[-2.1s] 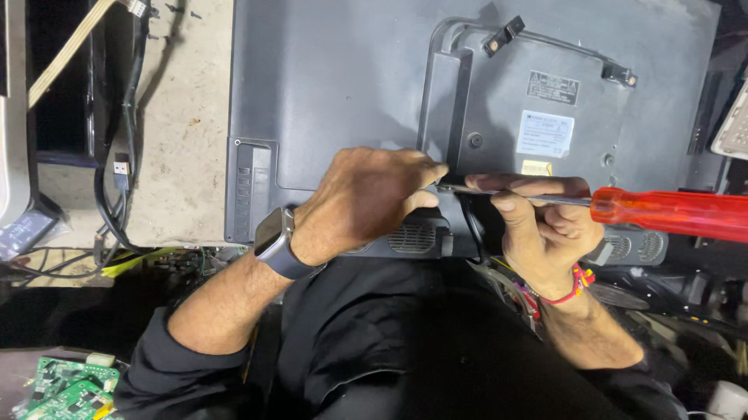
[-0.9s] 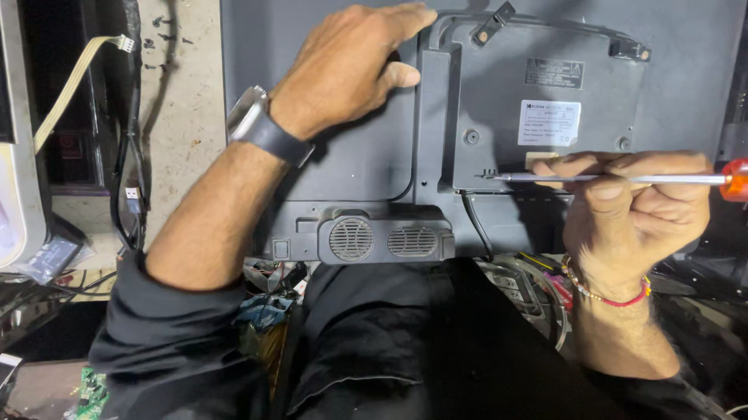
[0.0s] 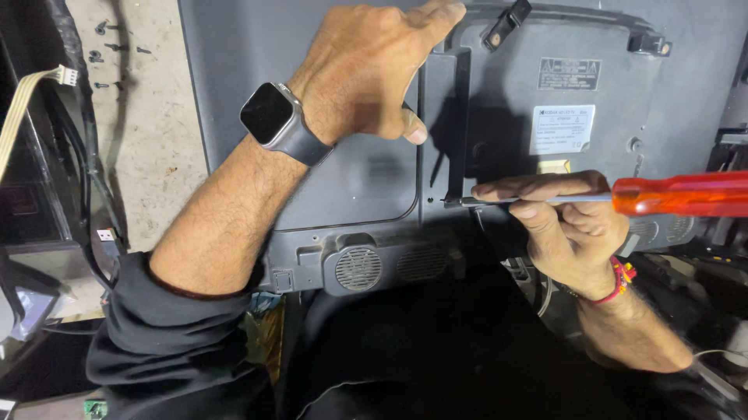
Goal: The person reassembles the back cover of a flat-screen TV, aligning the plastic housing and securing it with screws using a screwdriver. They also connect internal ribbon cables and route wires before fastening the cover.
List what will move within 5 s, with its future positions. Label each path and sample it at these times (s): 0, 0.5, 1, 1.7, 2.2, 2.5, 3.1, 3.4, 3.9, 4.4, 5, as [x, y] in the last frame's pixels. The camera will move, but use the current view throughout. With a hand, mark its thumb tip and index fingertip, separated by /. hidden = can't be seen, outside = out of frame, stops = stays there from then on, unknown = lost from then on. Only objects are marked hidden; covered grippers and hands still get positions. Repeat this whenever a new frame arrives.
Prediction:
red-handled screwdriver: [631, 196] [569, 192] [627, 138] outside outside [661, 9] [619, 63] [612, 51] [607, 38] [602, 39] [589, 32]
small black screw: [450, 202] [394, 220] [394, 182] [552, 74] [480, 8] [463, 22] hidden hidden hidden hidden hidden
left hand: [411, 136]/[445, 7] [387, 93]/[382, 14] [232, 222]/[210, 202] [451, 75]/[442, 14] [444, 81]/[424, 54] [444, 83]/[425, 47] [437, 91]/[423, 49] [437, 88]/[423, 48] [437, 84]/[423, 42] [438, 84]/[425, 39] [445, 80]/[433, 36]
right hand: [526, 203]/[527, 202] [489, 205]/[508, 190] [499, 160]/[517, 143] [712, 80]/[713, 87] [564, 13]/outside [533, 32]/[544, 16] [505, 51]/[500, 40] [486, 40]/[507, 11] [484, 36]/[504, 6] [482, 35]/[506, 17] [480, 42]/[507, 19]

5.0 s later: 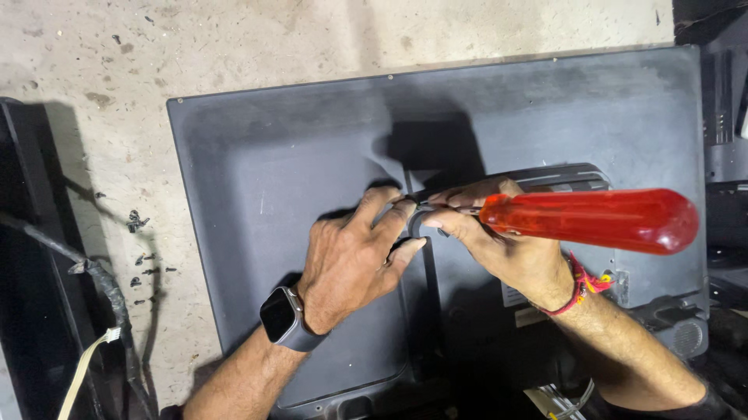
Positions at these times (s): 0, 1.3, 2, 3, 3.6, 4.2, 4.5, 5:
red-handled screwdriver: [532, 215] [513, 215] [520, 209] [515, 201] [500, 159] [650, 219] outside outside
left hand: [419, 246]/[403, 210] [402, 235]/[401, 213] [417, 236]/[407, 208] [423, 239]/[414, 209] [417, 220]/[407, 206] [175, 250]/[173, 246] [184, 279]/[176, 280] [437, 396]/[445, 374]
right hand: [440, 224]/[460, 204] [436, 226]/[448, 199] [435, 214]/[441, 200] [439, 212]/[446, 200] [433, 175]/[445, 176] [624, 225]/[613, 222] [728, 310]/[740, 304] [622, 414]/[642, 404]

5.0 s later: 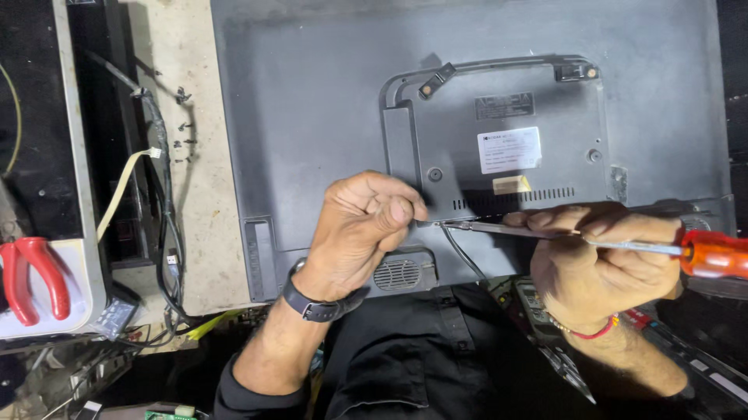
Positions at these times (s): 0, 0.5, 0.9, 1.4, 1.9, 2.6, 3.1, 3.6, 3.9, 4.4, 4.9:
red-handled screwdriver: [692, 252] [657, 327] outside outside [646, 30] [632, 51] [613, 47] [605, 73] [609, 43] [600, 31] outside
small black screw: [430, 222] [448, 220] [516, 197] [539, 53] [497, 67] [497, 70] [495, 63] [493, 69] hidden hidden hidden
left hand: [400, 202]/[412, 196] [427, 217]/[442, 221] [545, 235]/[542, 218] [477, 101]/[449, 80] [472, 107]/[446, 94] [476, 107]/[450, 98] [475, 113]/[444, 105] [472, 111]/[440, 108] [472, 113]/[439, 112] [479, 101]/[461, 94] [458, 81]/[447, 77]
right hand: [576, 228]/[599, 223] [531, 253]/[582, 261] [663, 234]/[680, 221] [644, 32]/[654, 32] [552, 73]/[569, 40] [538, 79]/[541, 64] [514, 78]/[528, 52] [511, 87]/[529, 65] [522, 68]/[520, 56] [525, 61]/[532, 55] [520, 35]/[528, 31]

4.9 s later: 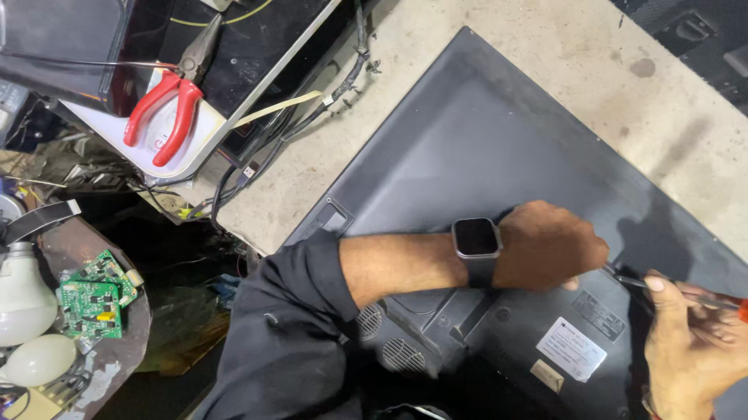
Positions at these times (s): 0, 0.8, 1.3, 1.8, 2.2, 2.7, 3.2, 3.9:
red-handled screwdriver: [736, 308] [725, 318] [725, 321] [721, 314] outside outside outside outside
small black screw: hidden hidden hidden [451, 229] [548, 328] [608, 402] outside outside
left hand: [581, 272]/[576, 259] [336, 123]/[340, 115] [341, 121]/[343, 107] [449, 232]/[449, 222] [541, 326]/[533, 345] [607, 385]/[598, 407] [630, 412]/outside [643, 380]/[639, 320]
right hand: [657, 284]/[665, 286] [647, 287]/[657, 295] [644, 280]/[649, 283] [645, 282]/[649, 283] [723, 313]/[737, 323] outside outside outside

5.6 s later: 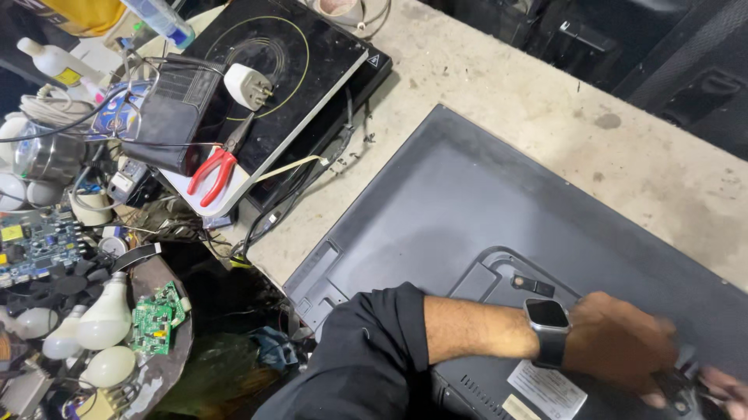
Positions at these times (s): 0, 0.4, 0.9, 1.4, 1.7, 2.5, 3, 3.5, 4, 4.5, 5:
left hand: [659, 410]/[652, 373] [656, 401]/[650, 358] [654, 403]/[652, 358] [656, 406]/[651, 373] [656, 405]/[655, 374] [649, 384]/[664, 377] [323, 216]/[328, 202] [353, 165]/[354, 165] [349, 194]/[345, 192] outside outside
right hand: [715, 358]/[710, 354] [726, 344]/[724, 342] [743, 402]/[735, 382] [736, 396]/[734, 395] [734, 406]/[733, 397] [727, 373]/[743, 395] outside outside outside outside outside

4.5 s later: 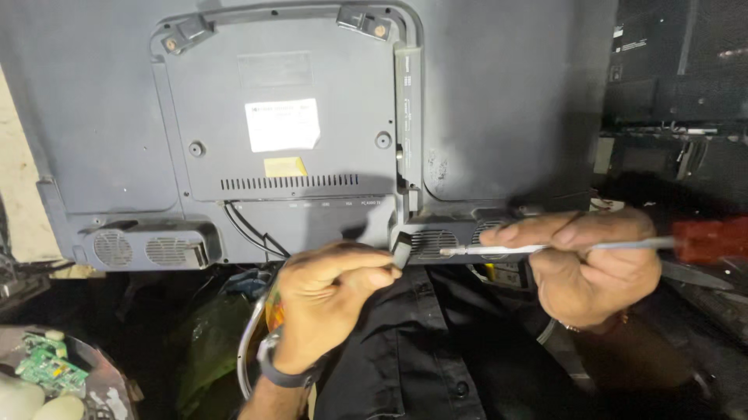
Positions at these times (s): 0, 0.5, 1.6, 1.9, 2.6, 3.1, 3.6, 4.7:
red-handled screwdriver: [680, 243] [673, 276] [558, 147] [529, 151] [509, 165] [503, 169] [498, 165] [520, 163]
small black screw: [397, 268] [454, 272] [414, 187] [410, 188] hidden hidden hidden hidden
left hand: [390, 269]/[388, 253] [444, 271]/[449, 268] [406, 259]/[407, 226] [404, 261]/[409, 226] [405, 264]/[409, 232] [403, 262]/[408, 231] [405, 262]/[409, 229] outside
right hand: [555, 250]/[564, 224] [546, 281]/[550, 262] [440, 186]/[452, 169] [424, 194]/[437, 174] [435, 192]/[435, 181] [417, 198]/[434, 187] [422, 193]/[420, 191] [436, 157]/[434, 154]

